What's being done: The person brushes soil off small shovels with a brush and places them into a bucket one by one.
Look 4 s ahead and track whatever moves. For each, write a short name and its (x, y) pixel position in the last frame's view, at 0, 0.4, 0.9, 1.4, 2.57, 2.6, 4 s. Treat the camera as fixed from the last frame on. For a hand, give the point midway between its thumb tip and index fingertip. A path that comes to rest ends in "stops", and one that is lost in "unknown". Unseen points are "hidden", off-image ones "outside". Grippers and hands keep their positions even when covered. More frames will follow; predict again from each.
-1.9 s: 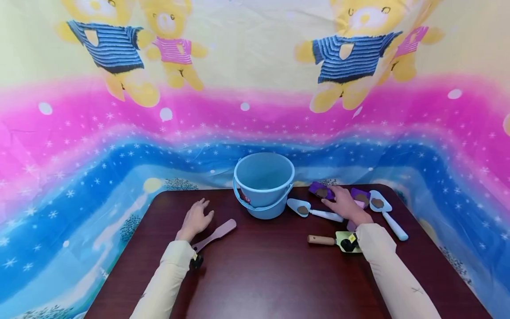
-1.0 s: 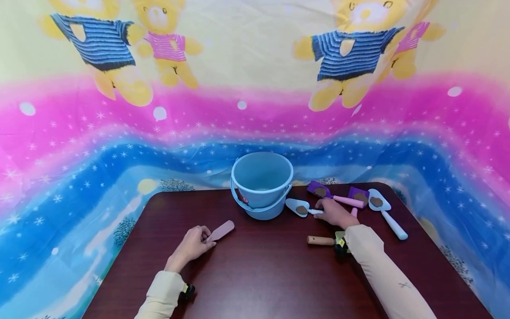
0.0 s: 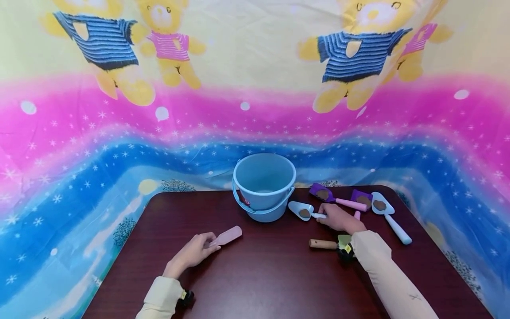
pink brush: (226, 237) (239, 235) (261, 225) (277, 220) (280, 225) (279, 225) (284, 224)
small light blue shovel: (312, 214) (310, 220) (301, 230) (293, 228) stops
brown soil clump: (304, 214) (302, 220) (294, 232) (284, 229) (287, 230) (287, 229) hidden
left hand: (221, 248) (233, 247) (256, 237) (273, 231) (274, 237) (273, 236) (279, 238)
right hand: (321, 219) (320, 224) (313, 235) (303, 234) (304, 234) (304, 234) (298, 233)

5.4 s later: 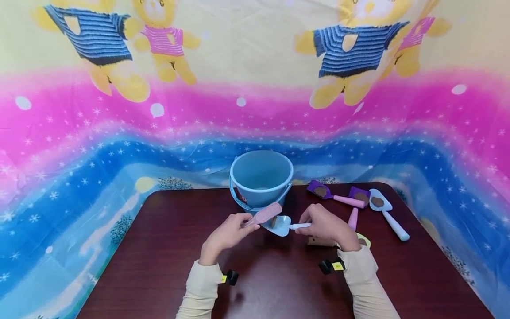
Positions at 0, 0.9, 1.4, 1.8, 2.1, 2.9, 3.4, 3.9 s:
pink brush: (264, 215) (276, 222) (279, 223) (274, 221) (270, 218) (261, 216) (281, 221) (280, 222)
brown soil clump: hidden hidden (267, 220) (263, 216) (262, 212) (249, 216) (240, 218) (240, 218)
left hand: (258, 230) (270, 235) (271, 239) (267, 237) (262, 235) (256, 232) (271, 237) (272, 238)

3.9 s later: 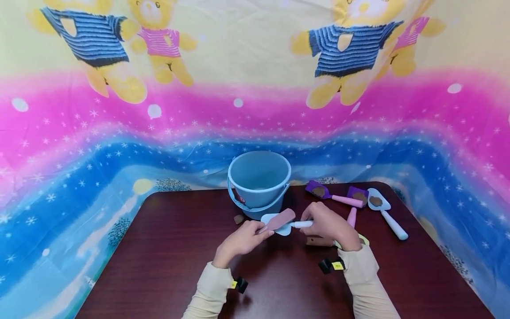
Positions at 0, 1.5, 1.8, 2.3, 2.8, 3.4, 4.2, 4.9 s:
pink brush: (277, 222) (251, 214) (253, 213) (258, 213) (265, 213) (272, 213) (270, 211) (258, 208)
small light blue shovel: (291, 225) (293, 223) (293, 222) (287, 224) (285, 223) (284, 219) (290, 214) (293, 213)
left hand: (269, 239) (247, 230) (247, 230) (249, 233) (255, 233) (267, 233) (263, 232) (254, 227)

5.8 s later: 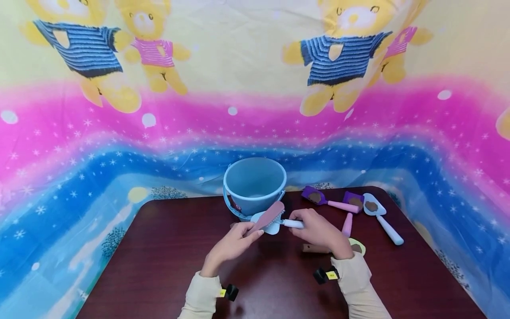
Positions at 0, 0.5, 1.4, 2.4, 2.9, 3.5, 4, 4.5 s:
pink brush: (268, 217) (268, 219) (258, 213) (253, 211) (265, 215) (267, 219) (260, 216) (253, 215)
left hand: (262, 238) (262, 239) (256, 233) (251, 231) (260, 237) (262, 240) (256, 238) (249, 236)

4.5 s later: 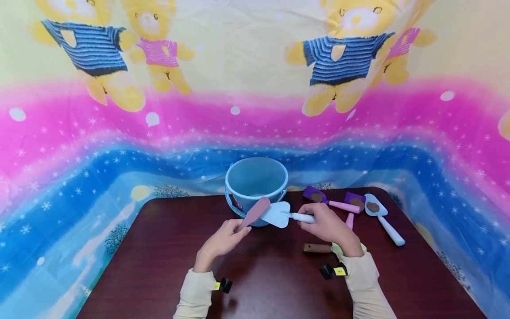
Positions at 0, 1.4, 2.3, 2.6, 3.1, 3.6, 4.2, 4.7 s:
pink brush: (254, 214) (264, 216) (257, 214) (258, 215) (262, 216) (270, 218) (267, 218) (265, 218)
left hand: (250, 235) (258, 238) (254, 236) (253, 236) (258, 238) stops

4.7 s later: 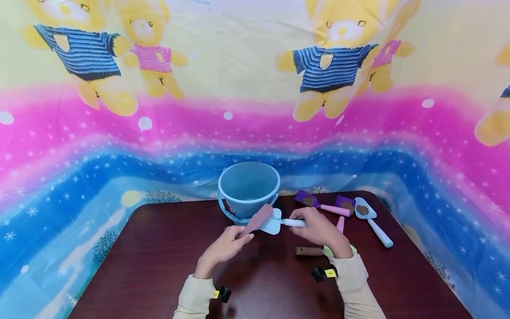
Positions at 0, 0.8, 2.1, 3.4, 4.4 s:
pink brush: (257, 221) (254, 218) (254, 216) (261, 219) (247, 216)
left hand: (253, 242) (250, 240) (251, 238) (258, 241) (244, 236)

